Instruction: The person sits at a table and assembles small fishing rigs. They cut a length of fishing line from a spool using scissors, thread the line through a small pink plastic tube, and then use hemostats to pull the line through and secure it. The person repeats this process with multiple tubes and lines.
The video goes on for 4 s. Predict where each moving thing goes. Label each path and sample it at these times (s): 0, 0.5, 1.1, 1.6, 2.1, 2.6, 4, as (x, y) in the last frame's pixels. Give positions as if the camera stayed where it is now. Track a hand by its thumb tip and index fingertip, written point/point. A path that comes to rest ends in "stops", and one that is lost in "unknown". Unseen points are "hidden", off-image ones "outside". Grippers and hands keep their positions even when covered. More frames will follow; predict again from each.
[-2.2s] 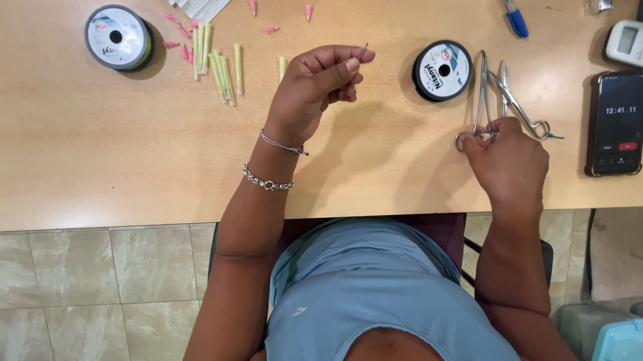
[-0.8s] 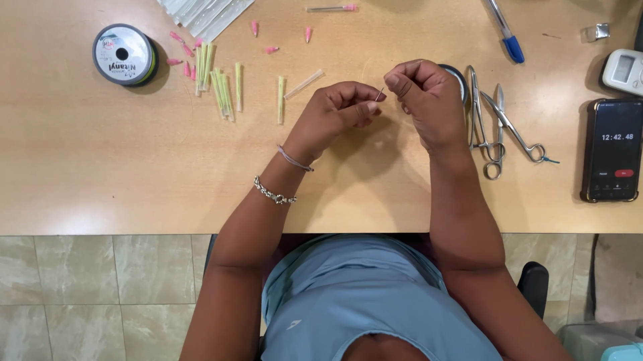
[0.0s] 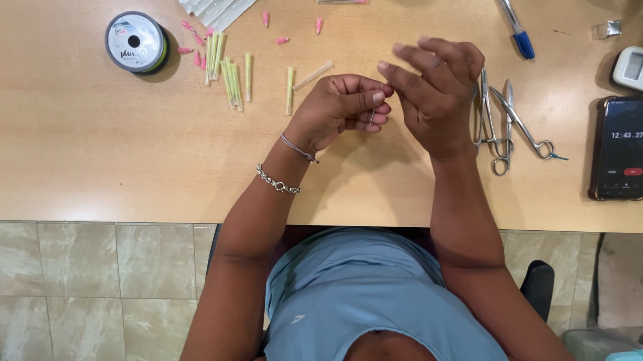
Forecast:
thin needle with yellow fishing line: (375, 108) (378, 111) (362, 81) (400, 98) (398, 91) (400, 78) (382, 81)
left hand: (382, 95)/(389, 93) (386, 100)/(390, 100) (364, 74)/(364, 42) (388, 113)/(406, 93) (385, 108)/(401, 87) (382, 99)/(395, 79) (366, 86)/(385, 65)
right hand: (395, 65)/(383, 64) (403, 62)/(396, 80) (378, 89)/(375, 93) (418, 62)/(413, 65) (412, 71)/(410, 73) (407, 76)/(404, 80) (389, 82)/(390, 89)

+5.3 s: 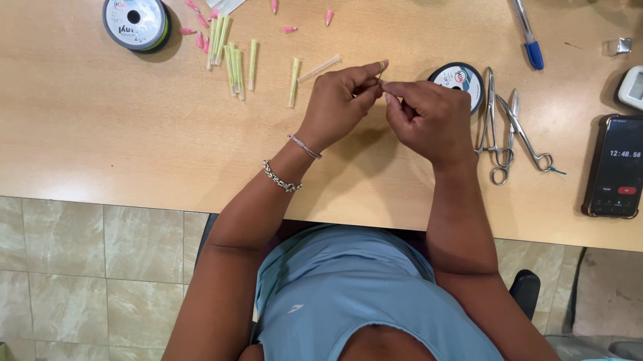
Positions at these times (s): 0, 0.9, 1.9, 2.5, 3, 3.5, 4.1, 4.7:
thin needle with yellow fishing line: (381, 78) (376, 111) (385, 88) (381, 92) (378, 93) (380, 90) (386, 81) (382, 85)
left hand: (377, 88)/(385, 65) (373, 115)/(367, 85) (381, 95)/(368, 66) (377, 93)/(364, 67) (377, 95)/(362, 68) (359, 71)/(345, 50) (361, 72)/(349, 53) (379, 87)/(375, 94)
right hand: (394, 95)/(386, 88) (376, 111)/(379, 110) (352, 115)/(379, 69) (377, 106)/(372, 80) (380, 93)/(381, 84) (393, 79)/(390, 81) (398, 75)/(396, 74) (388, 85)/(387, 80)

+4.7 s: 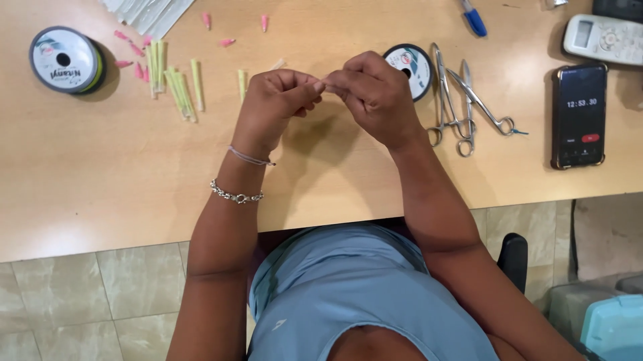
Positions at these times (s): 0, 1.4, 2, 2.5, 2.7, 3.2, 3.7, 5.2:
thin needle with yellow fishing line: (325, 83) (340, 74) (335, 78) (332, 81) (331, 82) (330, 87) (330, 75) hidden
clear plastic tube: (278, 65) (306, 79) (316, 84) (314, 85) (314, 86) (313, 90) (315, 83) (319, 98)
plastic tube filled with yellow line: (242, 83) (242, 83) (242, 83) (224, 97) (232, 97) hidden hidden (321, 155)
left hand: (323, 86)/(321, 93) (312, 79)/(315, 72) (324, 86)/(329, 74) (326, 87)/(331, 76) (326, 88)/(327, 73) (322, 90)/(315, 81) (322, 85)/(331, 71) (329, 99)/(329, 105)
right hand: (330, 82)/(328, 78) (350, 63)/(351, 66) (345, 67)/(344, 72) (337, 71)/(339, 75) (334, 78)/(337, 73) (328, 93)/(331, 73) (339, 89)/(343, 55) (327, 102)/(329, 89)

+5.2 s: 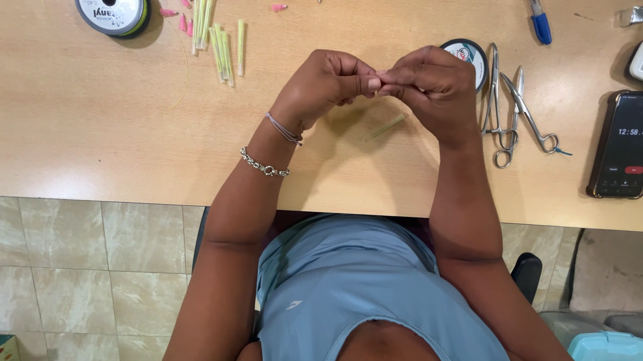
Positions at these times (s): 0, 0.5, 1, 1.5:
clear plastic tube: (374, 80) (380, 75) (384, 63) (486, 12)
left hand: (379, 83)/(377, 90) (380, 80)/(392, 73) (379, 70)/(391, 62) (399, 144)/(392, 121)
right hand: (377, 86)/(383, 73) (383, 75)/(404, 65) (387, 63)/(394, 45) (527, 8)/(538, 2)

